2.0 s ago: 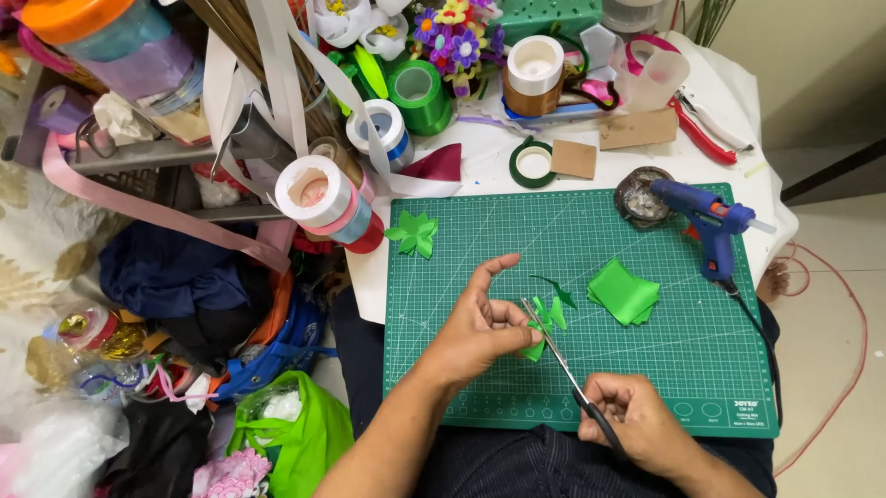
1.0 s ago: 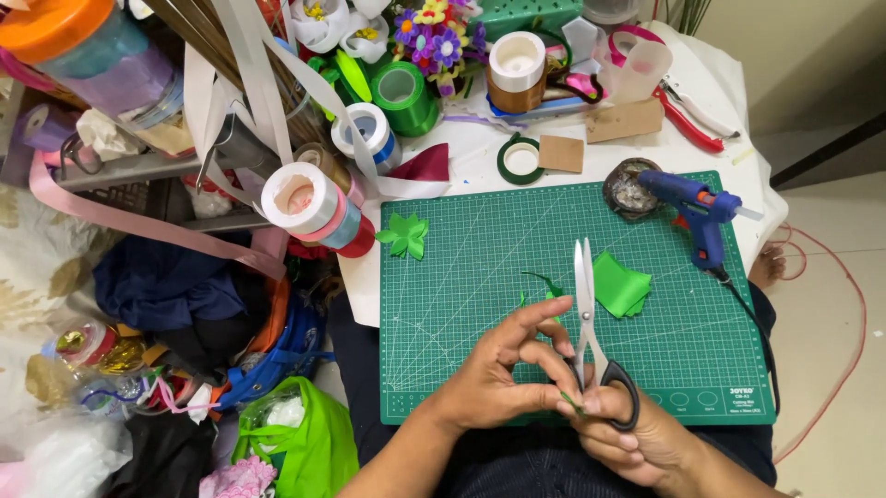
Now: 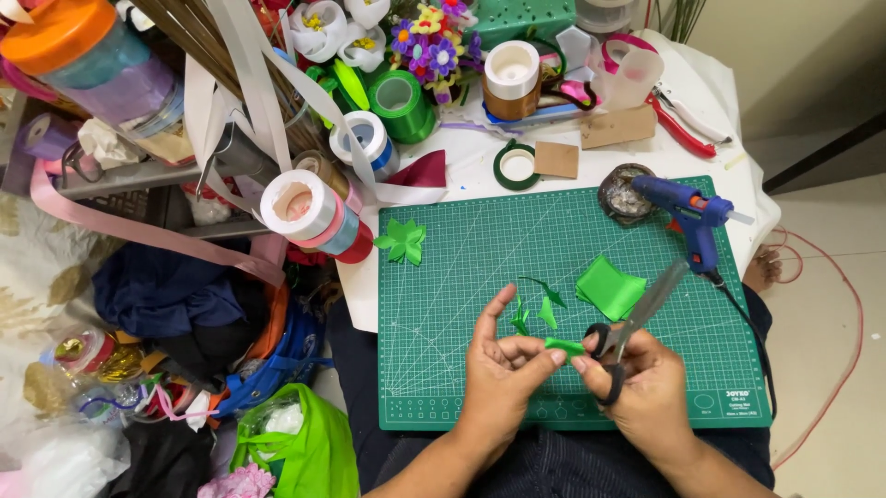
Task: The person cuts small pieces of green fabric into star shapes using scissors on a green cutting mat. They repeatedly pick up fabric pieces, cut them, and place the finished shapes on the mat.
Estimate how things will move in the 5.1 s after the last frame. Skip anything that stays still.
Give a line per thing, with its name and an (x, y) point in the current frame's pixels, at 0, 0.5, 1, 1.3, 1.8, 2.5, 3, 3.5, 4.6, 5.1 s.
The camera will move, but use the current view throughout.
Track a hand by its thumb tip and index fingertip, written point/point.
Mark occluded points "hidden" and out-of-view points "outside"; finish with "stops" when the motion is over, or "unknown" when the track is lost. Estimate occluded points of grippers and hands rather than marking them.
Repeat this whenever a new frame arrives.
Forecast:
black-handled scissors: (626, 333) (552, 365) (556, 360) (558, 360) (558, 360) (557, 364) (560, 363) (561, 364) (563, 369) (563, 373)
green fabric piece: (563, 347) (512, 295) (527, 309) (526, 308) (524, 306) (526, 312) (531, 320) (529, 322) (530, 328) (527, 330)
left hand: (562, 353)/(513, 287) (505, 300)/(455, 260) (525, 313)/(474, 269) (525, 312)/(474, 268) (522, 310)/(473, 265) (519, 308)/(485, 266) (529, 316)/(486, 263) (529, 319)/(486, 254) (534, 331)/(512, 254) (529, 332)/(514, 258)
right hand: (576, 360)/(589, 349) (544, 417)/(550, 392) (548, 407)/(553, 389) (549, 406)/(558, 392) (551, 403)/(567, 397) (550, 408)/(566, 404) (556, 412)/(570, 403) (559, 416)/(578, 409) (566, 421)/(586, 411) (563, 424)/(585, 413)

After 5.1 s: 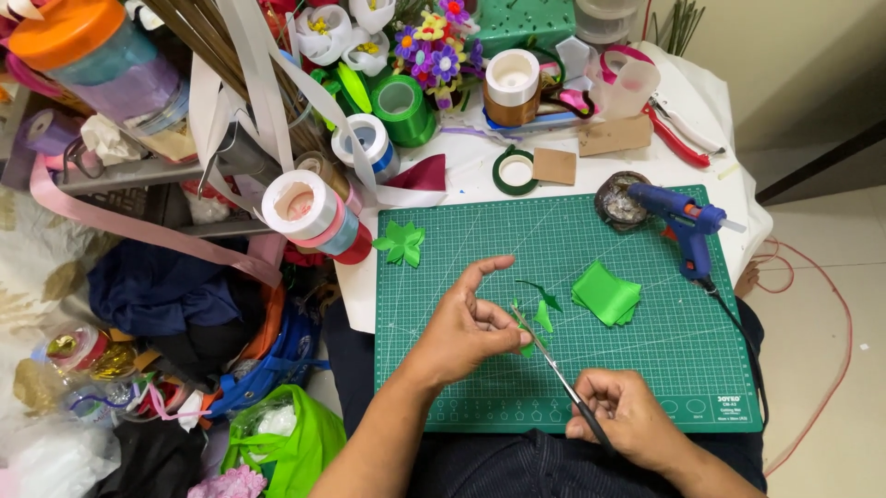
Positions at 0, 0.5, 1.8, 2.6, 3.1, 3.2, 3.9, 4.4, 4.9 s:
green fabric piece: (526, 333) (526, 331) (510, 311) (543, 327) (541, 326) (533, 321) (411, 239) (405, 238) (401, 242)
left hand: (528, 336)/(514, 262) (526, 332)/(511, 264) (483, 296)/(514, 281) (528, 313)/(549, 301) (539, 333)/(529, 310) (527, 326)/(518, 308) (392, 222)/(398, 226) (399, 242)/(392, 228) (386, 237)/(390, 232)
right hand: (560, 428)/(582, 418) (560, 416)/(580, 413) (577, 389)/(580, 378) (558, 328)/(550, 318) (563, 321)/(554, 331) (569, 320)/(546, 312) (579, 345)/(568, 332) (596, 329)/(592, 312) (596, 336)/(597, 298)

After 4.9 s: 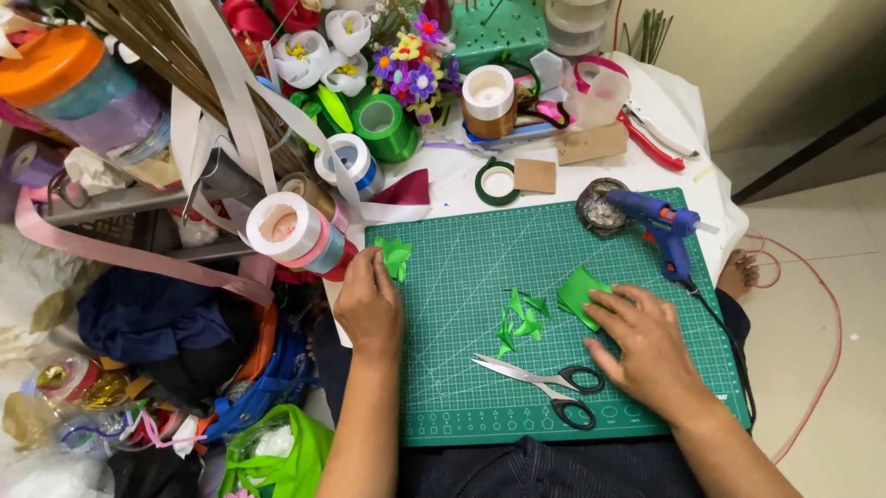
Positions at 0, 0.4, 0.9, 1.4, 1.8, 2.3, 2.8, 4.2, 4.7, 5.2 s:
green fabric piece: (584, 295) (593, 295) (596, 301) (533, 342) (533, 348) (531, 358) (533, 343) (542, 364) (543, 371) (544, 376)
left hand: (373, 256)/(377, 252) (490, 335)/(485, 319) (553, 361)/(561, 340) (546, 359)/(532, 319) (544, 355)/(532, 330) (536, 357)/(527, 332) (533, 350)/(520, 331) (533, 359)/(532, 351) (530, 362)/(541, 355) (529, 365)/(541, 363)
right hand: (585, 343)/(584, 306) (590, 328)/(591, 317) (614, 316)/(621, 317) (553, 365)/(548, 356) (554, 357)/(561, 352) (552, 360)/(547, 351) (552, 353)/(551, 346) (556, 357)/(553, 344) (558, 360)/(544, 350) (565, 360)/(548, 361)

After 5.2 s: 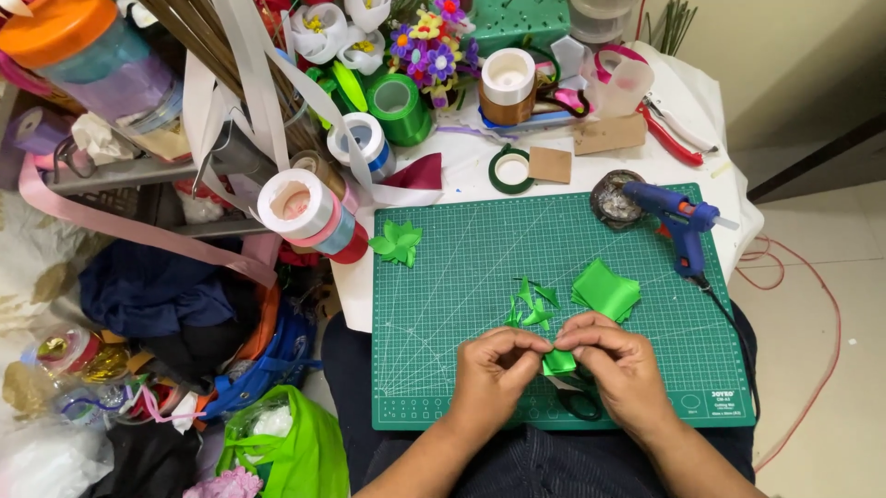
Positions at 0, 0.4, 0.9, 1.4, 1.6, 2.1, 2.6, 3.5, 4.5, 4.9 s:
black-handled scissors: (568, 389) (568, 389) (568, 389) (568, 389) (568, 389) (568, 389) (568, 389) (552, 376) (553, 380) (553, 386)
green fabric piece: (558, 360) (554, 359) (553, 355) (553, 348) (557, 349) (560, 365) (553, 350) (504, 335) (506, 350) (514, 354)
left hand: (537, 351)/(550, 349) (535, 349)/(548, 346) (540, 343)/(535, 316) (551, 352)/(526, 306) (551, 356)/(527, 300) (555, 366)/(538, 305) (555, 354)/(527, 302) (499, 331)/(463, 279) (511, 342)/(479, 273) (521, 345)/(490, 276)
right hand: (573, 347)/(556, 348) (558, 355)/(555, 345) (558, 355)/(557, 345) (560, 353)/(560, 344) (558, 354)/(553, 329) (558, 351)/(558, 356) (556, 345)/(554, 347) (581, 402)/(585, 365) (566, 448)/(560, 424) (554, 439)/(566, 426)

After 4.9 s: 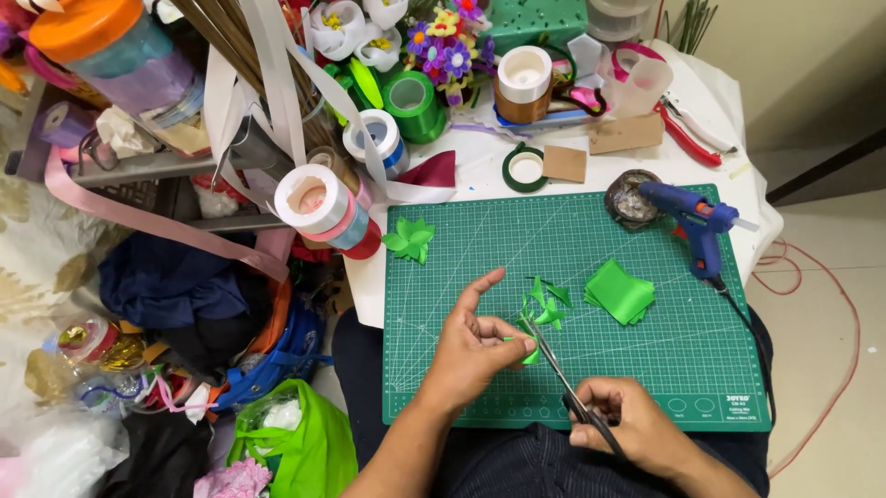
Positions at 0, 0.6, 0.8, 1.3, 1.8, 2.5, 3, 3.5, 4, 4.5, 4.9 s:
black-handled scissors: (565, 383) (567, 385) (567, 384) (567, 385) (566, 384) (576, 349) (567, 337) stops
green fabric piece: (526, 350) (527, 351) (527, 351) (526, 352) (525, 351) (538, 343) (575, 393) (569, 339) (559, 340) (565, 348) (569, 364)
left hand: (533, 342)/(503, 272) (533, 343)/(505, 274) (534, 344)/(506, 275) (533, 346)/(507, 276) (531, 344)/(507, 278) (538, 344)/(503, 276) (569, 391)/(565, 353) (559, 367)/(512, 288) (555, 353)/(507, 285) (560, 365)/(516, 286) (559, 355)/(542, 304)
right hand: (564, 437)/(576, 424) (562, 432)/(581, 423) (564, 433)/(584, 424) (564, 432)/(588, 426) (563, 425)/(599, 423) (579, 376)/(573, 369) (558, 375)/(569, 385) (581, 341)/(588, 358) (569, 351)/(569, 345) (581, 359)/(582, 350) (589, 375)/(582, 372)

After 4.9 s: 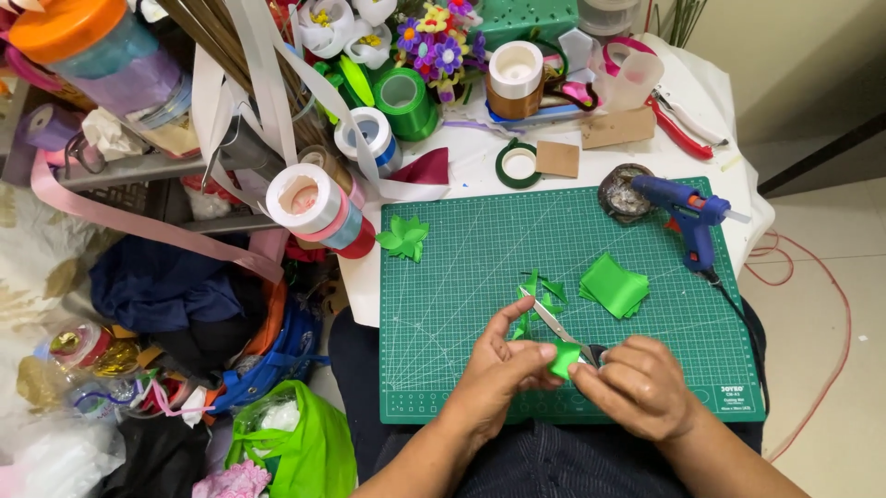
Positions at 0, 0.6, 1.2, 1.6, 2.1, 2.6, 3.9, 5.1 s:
black-handled scissors: (568, 339) (571, 343) (576, 357) (551, 353) (553, 362) (553, 357) (557, 363) (556, 364)
green fabric piece: (563, 360) (519, 322) (529, 321) (537, 323) (515, 304) (528, 308) (525, 315) (529, 332)
left hand: (553, 351)/(536, 300) (515, 323)/(472, 276) (524, 325)/(484, 274) (531, 328)/(490, 282) (507, 309)/(461, 274) (519, 314)/(472, 277) (518, 318)/(475, 271) (528, 326)/(483, 268)
right hand: (584, 370)/(577, 368) (589, 386)/(608, 369) (601, 389)/(588, 392) (553, 399)/(549, 393) (561, 416)/(551, 389) (557, 400)/(551, 385) (562, 405)/(573, 401) (568, 410)/(574, 405)

